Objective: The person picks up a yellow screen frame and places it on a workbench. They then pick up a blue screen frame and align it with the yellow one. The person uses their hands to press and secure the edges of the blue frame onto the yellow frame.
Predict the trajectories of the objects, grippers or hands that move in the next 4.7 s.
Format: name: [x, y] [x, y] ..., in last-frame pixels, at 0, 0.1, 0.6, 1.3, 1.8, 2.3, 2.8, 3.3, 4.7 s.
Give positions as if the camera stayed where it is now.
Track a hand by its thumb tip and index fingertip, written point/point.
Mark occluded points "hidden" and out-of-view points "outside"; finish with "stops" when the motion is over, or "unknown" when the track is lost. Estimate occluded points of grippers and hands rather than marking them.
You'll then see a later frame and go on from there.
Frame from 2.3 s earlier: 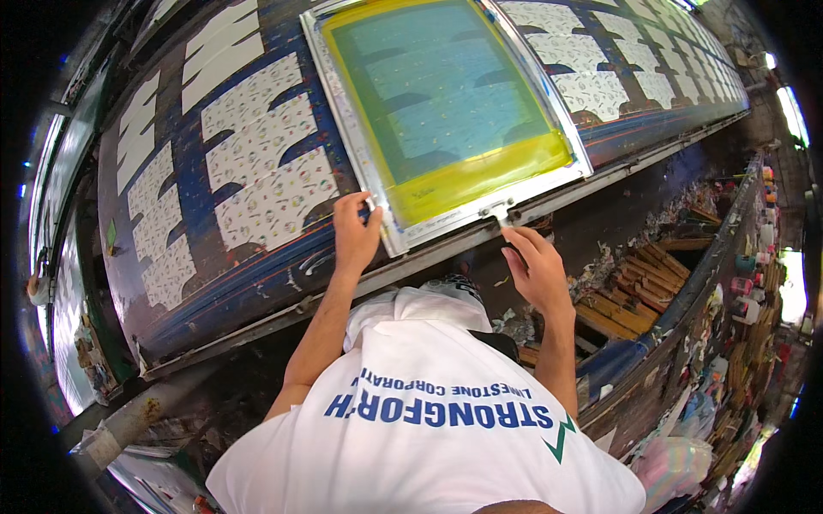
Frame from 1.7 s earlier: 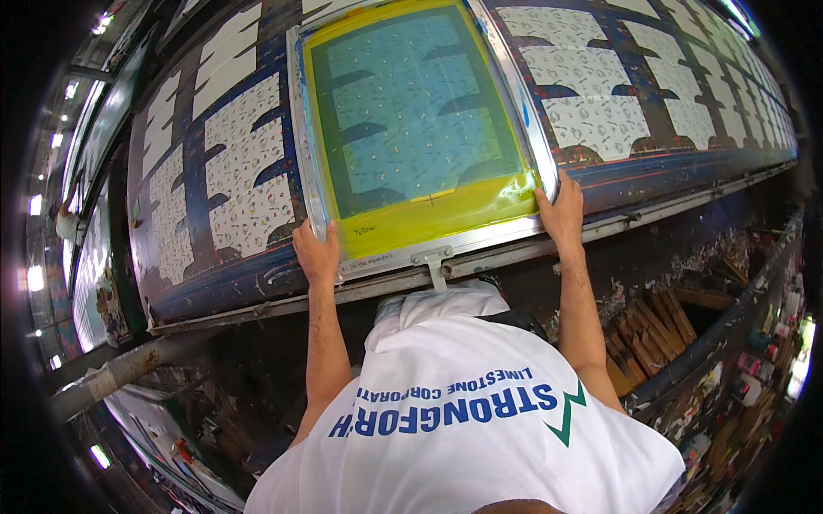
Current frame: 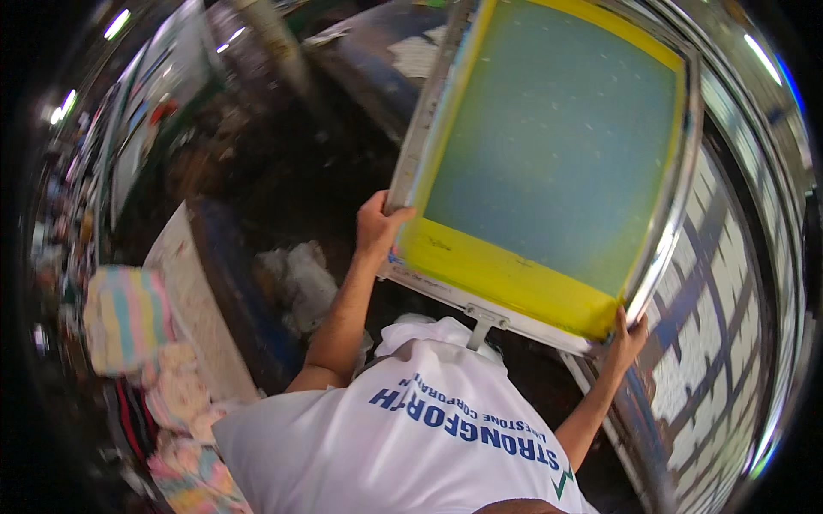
yellow-bordered screen frame: [547, 161] [521, 142] [287, 130] [168, 156] [151, 166] [127, 198] [118, 231] [90, 257] [86, 230]
left hand: [414, 212]/[405, 201] [387, 226]/[378, 216] [273, 287]/[261, 284] [193, 297]/[170, 307] [170, 278]/[157, 294] [150, 288]/[147, 303] [138, 285]/[140, 305] [109, 316]/[109, 333] [81, 277]/[80, 280]
right hand: [622, 311]/[629, 311] [616, 287]/[625, 285] [479, 165]/[490, 150] [263, 112]/[262, 90] [206, 130]/[212, 121] [172, 163]/[171, 155] [147, 195]/[147, 195] [123, 219]/[124, 215] [114, 207]/[120, 199]

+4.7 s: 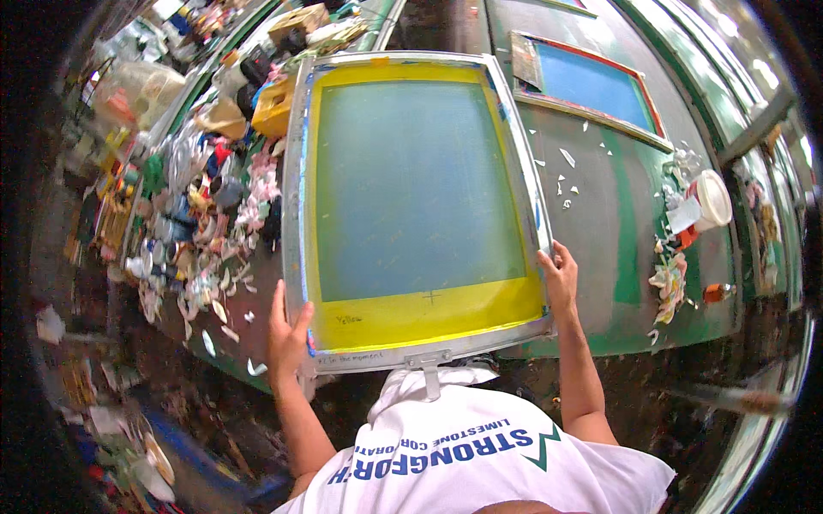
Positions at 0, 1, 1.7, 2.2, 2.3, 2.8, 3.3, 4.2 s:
yellow-bordered screen frame: [418, 206] [488, 99] [508, 63] [525, 58] [528, 57] [536, 42] [555, 36] [559, 34]
left hand: [307, 306]/[284, 281] [377, 113]/[366, 104] [420, 44]/[414, 46] [453, 24]/[450, 26] [457, 24]/[455, 26] [484, 9]/[482, 8] [510, 4]/[517, 3] [522, 8]/[525, 6]
right hand: [539, 256]/[548, 244] [575, 185]/[591, 188] [569, 113]/[579, 119] [563, 83]/[575, 94] [563, 81]/[574, 93] [563, 61]/[572, 75] [549, 41]/[559, 60] [517, 33]/[535, 44]

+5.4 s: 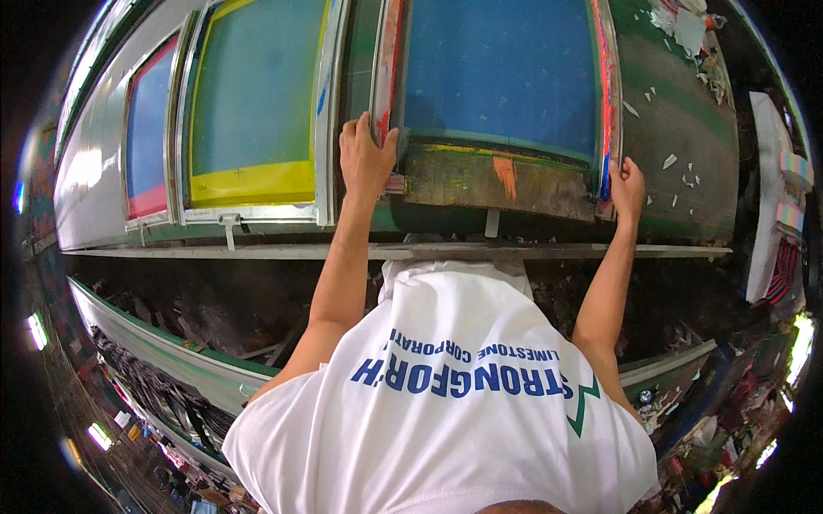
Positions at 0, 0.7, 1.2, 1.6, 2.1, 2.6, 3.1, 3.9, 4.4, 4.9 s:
blue screen frame with red-stained edges: [499, 77] [499, 77] [499, 77] [499, 77] [499, 77] [503, 98] [503, 83] [529, 70] [522, 56] [525, 48]
wooden squeegee with orange stain: [499, 181] [499, 181] [499, 181] [511, 218] [518, 201] [521, 221] [528, 220] [538, 155] [545, 122] [542, 103]
left hand: [394, 133]/[364, 115] [385, 169]/[360, 153] [381, 165]/[360, 161] [369, 158]/[368, 153] [386, 154]/[378, 145] [402, 128]/[371, 117] [395, 110]/[354, 92] [395, 115]/[349, 87] [385, 119]/[343, 93] [382, 126]/[346, 99]
right hand: [611, 160]/[625, 156] [604, 172]/[616, 163] [597, 201]/[603, 198] [532, 250]/[520, 224] [546, 209]/[521, 184] [545, 235]/[526, 210] [547, 239]/[535, 210] [565, 177]/[560, 147] [571, 140]/[563, 109] [567, 117]/[556, 90]

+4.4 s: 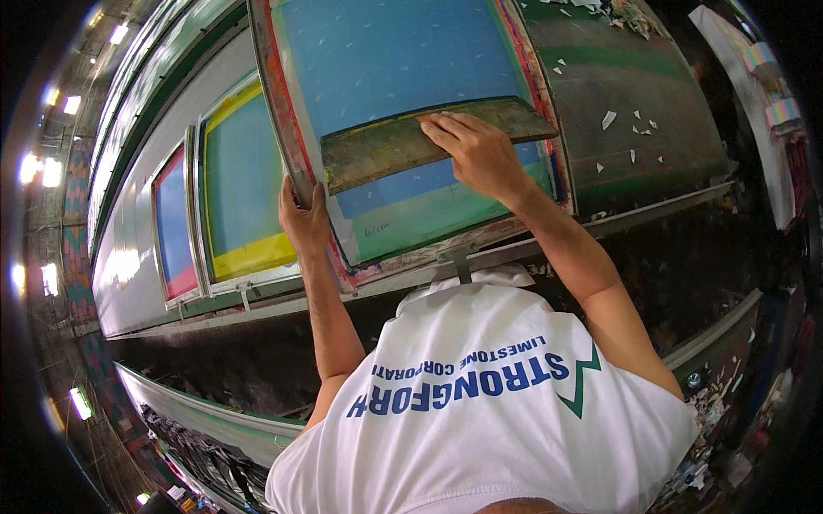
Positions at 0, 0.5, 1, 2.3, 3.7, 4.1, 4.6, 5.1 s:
blue screen frame with red-stained edges: [409, 96] [407, 89] [407, 87] [429, 117] [422, 127] [428, 129] stops
wooden squeegee with orange stain: [435, 140] [425, 126] [423, 122] [460, 217] [460, 237] stops
left hand: [318, 184]/[288, 174] [319, 190]/[290, 178] [321, 190]/[290, 180] [349, 179]/[325, 171] [314, 178]/[327, 184] [348, 180]/[325, 167] [353, 176]/[339, 181] [346, 173]/[340, 165]
right hand: [455, 143]/[427, 123] [444, 127]/[418, 110] [445, 124]/[417, 108] [473, 218]/[454, 204] [563, 174]/[564, 170] [556, 170]/[570, 153] [560, 168]/[573, 159] [567, 169]/[569, 163]

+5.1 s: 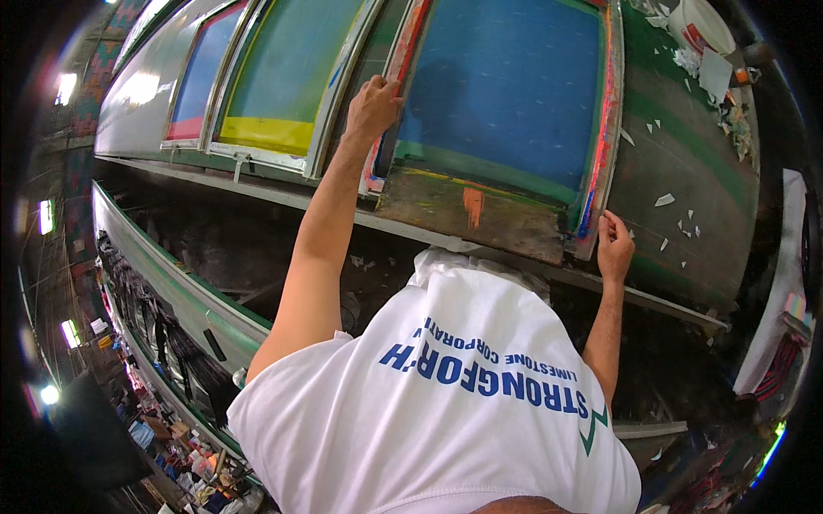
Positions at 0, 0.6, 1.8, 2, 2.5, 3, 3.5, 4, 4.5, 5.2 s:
left hand: [397, 96]/[396, 85] [383, 85]/[379, 83] [390, 79]/[388, 69] [390, 77]/[391, 72] [394, 69]/[391, 65] [395, 73]/[395, 67] [398, 69]/[397, 68] [403, 78]/[401, 78] [382, 126]/[378, 130] [340, 174]/[344, 171]
right hand: [603, 216]/[607, 211] [599, 199]/[600, 195] [578, 193]/[582, 191] [579, 192]/[582, 191] [579, 190]/[582, 188] [577, 191]/[580, 188] [578, 190]/[581, 189] [577, 191]/[580, 190] [576, 177]/[578, 172] [417, 87]/[410, 75]

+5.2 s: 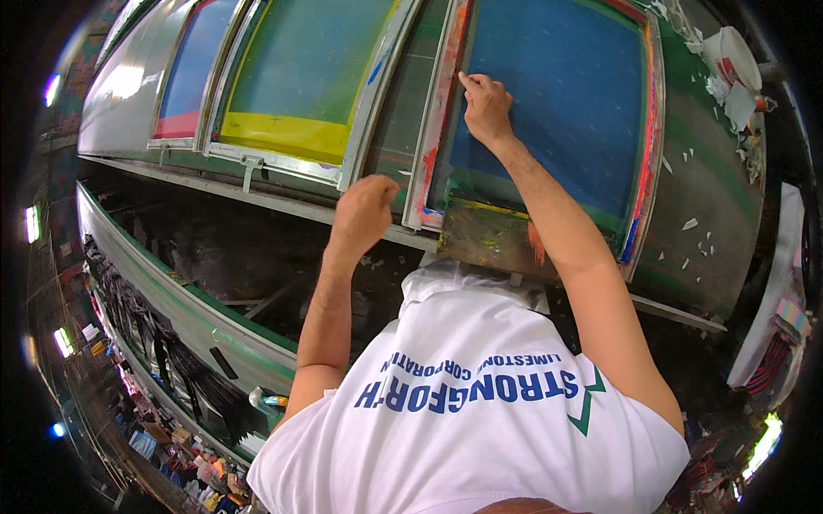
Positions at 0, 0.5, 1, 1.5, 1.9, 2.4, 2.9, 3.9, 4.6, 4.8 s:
scrap of red and blue stained tape: hidden hidden hidden hidden hidden [450, 100] [453, 105] [466, 171] [381, 228] [381, 228]
left hand: [388, 191]/[392, 186] [416, 177]/[406, 174] [434, 96]/[426, 94] [443, 103]/[454, 82] [447, 104]/[452, 92] [445, 107]/[445, 103] [440, 115]/[452, 106] [439, 182]/[449, 174] [341, 256]/[341, 244] [364, 233]/[364, 214]
right hand: [467, 91]/[459, 76] [462, 84]/[462, 81] [457, 88]/[455, 79] [456, 98]/[459, 89] [461, 97]/[467, 89] [459, 107]/[454, 96] [461, 111]/[452, 96] [475, 176]/[473, 171] [450, 142]/[455, 134] [437, 140]/[445, 138]

